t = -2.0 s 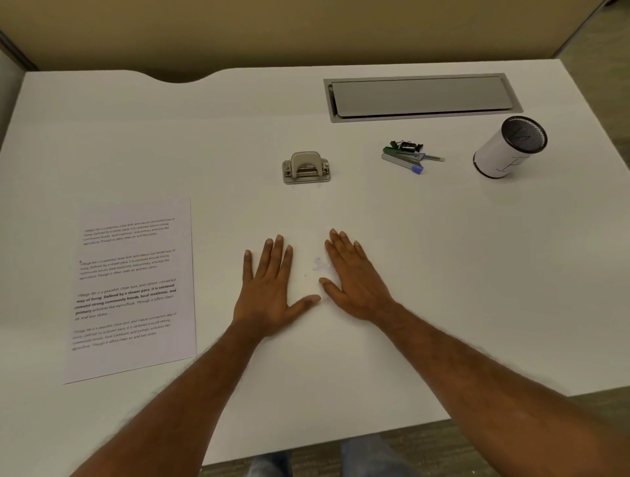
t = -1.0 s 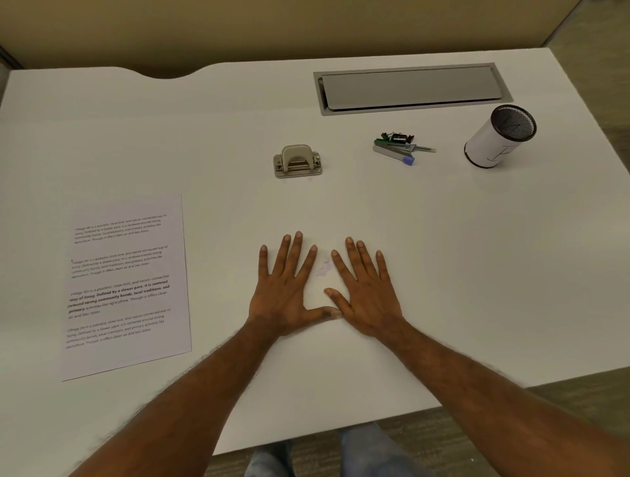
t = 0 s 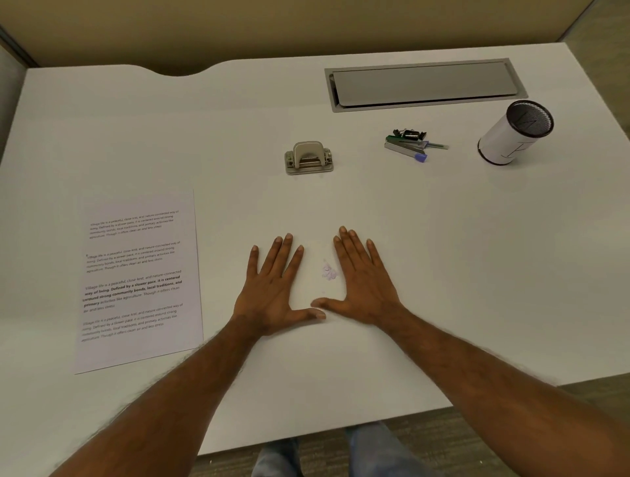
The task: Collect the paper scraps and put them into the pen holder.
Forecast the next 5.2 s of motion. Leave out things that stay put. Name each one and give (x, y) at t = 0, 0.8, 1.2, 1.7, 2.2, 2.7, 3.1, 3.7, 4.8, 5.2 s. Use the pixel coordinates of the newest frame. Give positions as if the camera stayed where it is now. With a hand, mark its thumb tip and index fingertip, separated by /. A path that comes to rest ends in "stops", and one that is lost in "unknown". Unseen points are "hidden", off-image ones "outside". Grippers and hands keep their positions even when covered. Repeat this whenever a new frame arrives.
pile of small white paper scraps: (330, 272) (330, 272) (330, 272) (330, 272) (327, 270) (320, 264) hidden hidden (313, 239) (334, 225)
left hand: (324, 312)/(300, 245) (324, 297)/(299, 241) (324, 299)/(301, 243) (315, 277)/(293, 232) (220, 239)/(264, 237) (243, 228)/(271, 230) (264, 225)/(290, 226) (242, 225)/(289, 222) (268, 198)/(326, 196) (294, 173)/(350, 175)
right hand: (315, 299)/(340, 238) (325, 242)/(338, 208) (348, 246)/(362, 215) (354, 257)/(369, 231) (330, 281)/(333, 261) (325, 274)/(316, 253) (327, 279)/(317, 272) (328, 261)/(319, 258) (321, 222)/(315, 216) (346, 208)/(347, 201)

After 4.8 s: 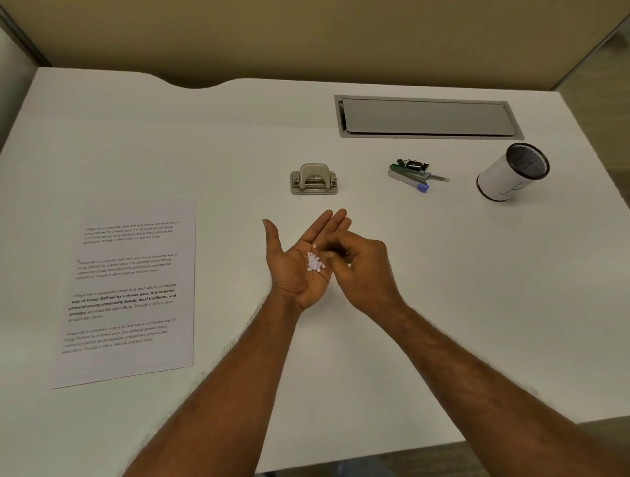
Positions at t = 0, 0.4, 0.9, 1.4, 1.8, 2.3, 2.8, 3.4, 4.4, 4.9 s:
pile of small white paper scraps: (315, 262) (338, 252) (374, 240) (451, 187) (502, 147) (510, 164) (510, 175) (510, 175) (510, 175) hidden
left hand: (274, 218)/(330, 219) (303, 196)/(357, 202) (351, 173)/(405, 190) (464, 117)/(494, 136) (546, 78)/(560, 111) (572, 81)/(578, 115) (575, 77)/(582, 110) (580, 78)/(586, 113) (443, 130)/(467, 153) (367, 217)/(354, 213)
right hand: (326, 246)/(320, 240) (353, 236)/(355, 229) (409, 223)/(402, 216) (518, 171)/(514, 165) (559, 132)/(550, 129) (560, 133)/(549, 117) (556, 151)/(550, 134) (555, 157)/(546, 145) (520, 196)/(517, 186) (409, 264)/(405, 246)

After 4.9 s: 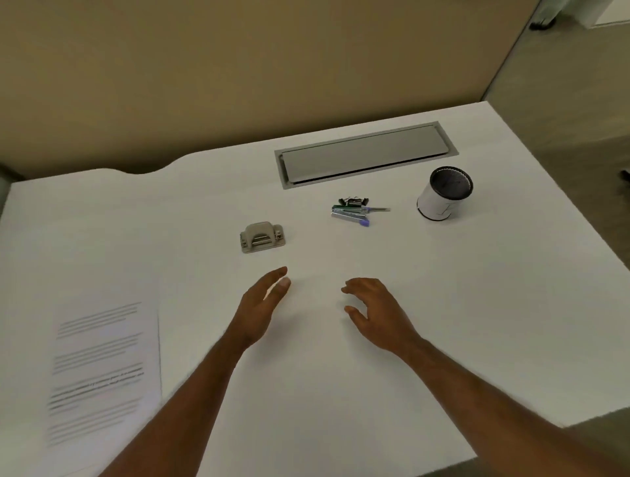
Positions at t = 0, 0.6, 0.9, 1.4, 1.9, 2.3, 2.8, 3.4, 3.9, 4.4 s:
left hand: (290, 278)/(289, 269) (269, 377)/(237, 329) (284, 378)/(265, 329) (267, 372)/(242, 327) (265, 367)/(246, 322) (193, 333)/(228, 320) (258, 355)/(252, 336) (273, 353)/(270, 343) (259, 345)/(258, 332) (265, 340)/(258, 320)
right hand: (348, 306)/(344, 289) (292, 367)/(312, 321) (288, 370)/(300, 326) (285, 369)/(298, 322) (286, 370)/(292, 326) (275, 358)/(277, 341) (278, 347)/(277, 339) (277, 348)/(277, 343) (283, 343)/(284, 346) (307, 332)/(301, 338)

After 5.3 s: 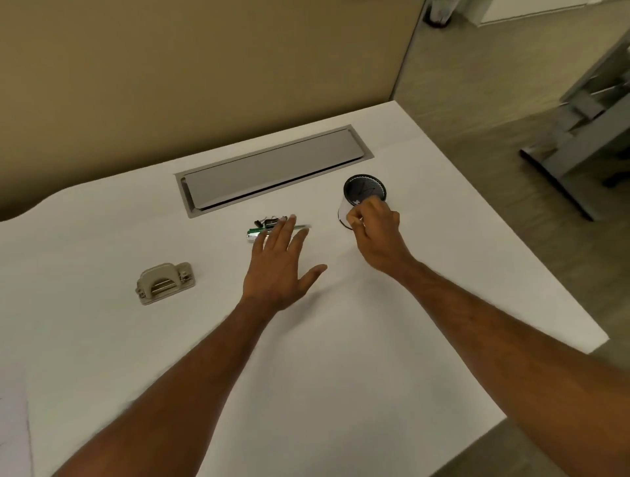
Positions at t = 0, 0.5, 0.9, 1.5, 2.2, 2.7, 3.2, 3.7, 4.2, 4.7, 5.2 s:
left hand: (323, 262)/(303, 226) (345, 224)/(325, 194) (336, 229)/(315, 199) (293, 262)/(271, 230) (177, 403)/(156, 365) (165, 452)/(146, 403) (187, 450)/(174, 399) (192, 448)/(188, 399) (185, 425)/(194, 402) (186, 418)/(191, 404) (195, 404)/(193, 399)
right hand: (358, 220)/(351, 225) (369, 180)/(369, 182) (367, 186)/(369, 185) (370, 189)/(361, 183) (252, 331)/(246, 325) (204, 443)/(212, 384) (205, 443)/(211, 389) (207, 447)/(202, 403) (201, 410)/(201, 405) (211, 398)/(211, 399) (242, 373)/(240, 376)

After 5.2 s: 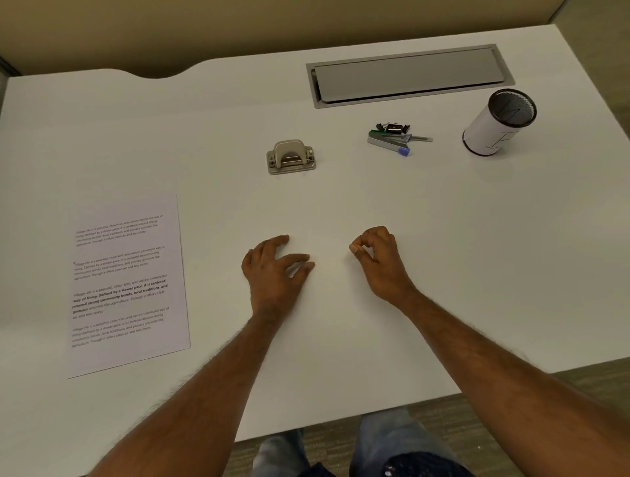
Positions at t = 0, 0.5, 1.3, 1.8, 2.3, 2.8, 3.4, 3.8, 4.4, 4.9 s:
left hand: (309, 261)/(306, 258) (309, 255)/(309, 261) (455, 162)/(449, 165) (527, 89)/(518, 97) (511, 91)/(516, 90) (513, 89)/(525, 91) (477, 93)/(486, 111) (370, 163)/(372, 168) (256, 253)/(245, 224) (250, 284)/(243, 252)
right hand: (355, 246)/(352, 249) (364, 247)/(365, 251) (463, 167)/(460, 172) (535, 99)/(525, 107) (531, 105)/(526, 103) (553, 96)/(534, 94) (520, 105)/(491, 118) (409, 165)/(396, 175) (348, 250)/(346, 218) (307, 289)/(306, 254)

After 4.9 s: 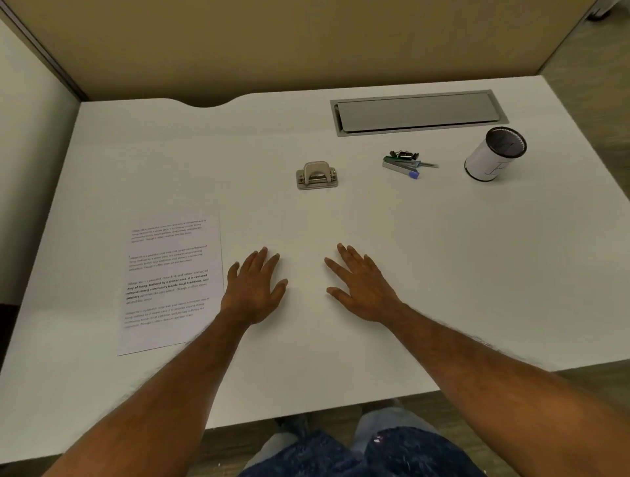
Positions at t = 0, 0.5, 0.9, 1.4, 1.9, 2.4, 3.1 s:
left hand: (284, 279)/(275, 254) (291, 287)/(276, 261) (282, 267)/(276, 260) (304, 251)/(317, 255) (380, 222)/(388, 228) (469, 169)/(469, 178) (480, 136)/(479, 156)
right hand: (330, 286)/(329, 257) (328, 291)/(325, 263) (344, 266)/(341, 255) (352, 255)/(347, 251) (399, 227)/(393, 227) (483, 172)/(476, 173) (523, 134)/(519, 135)

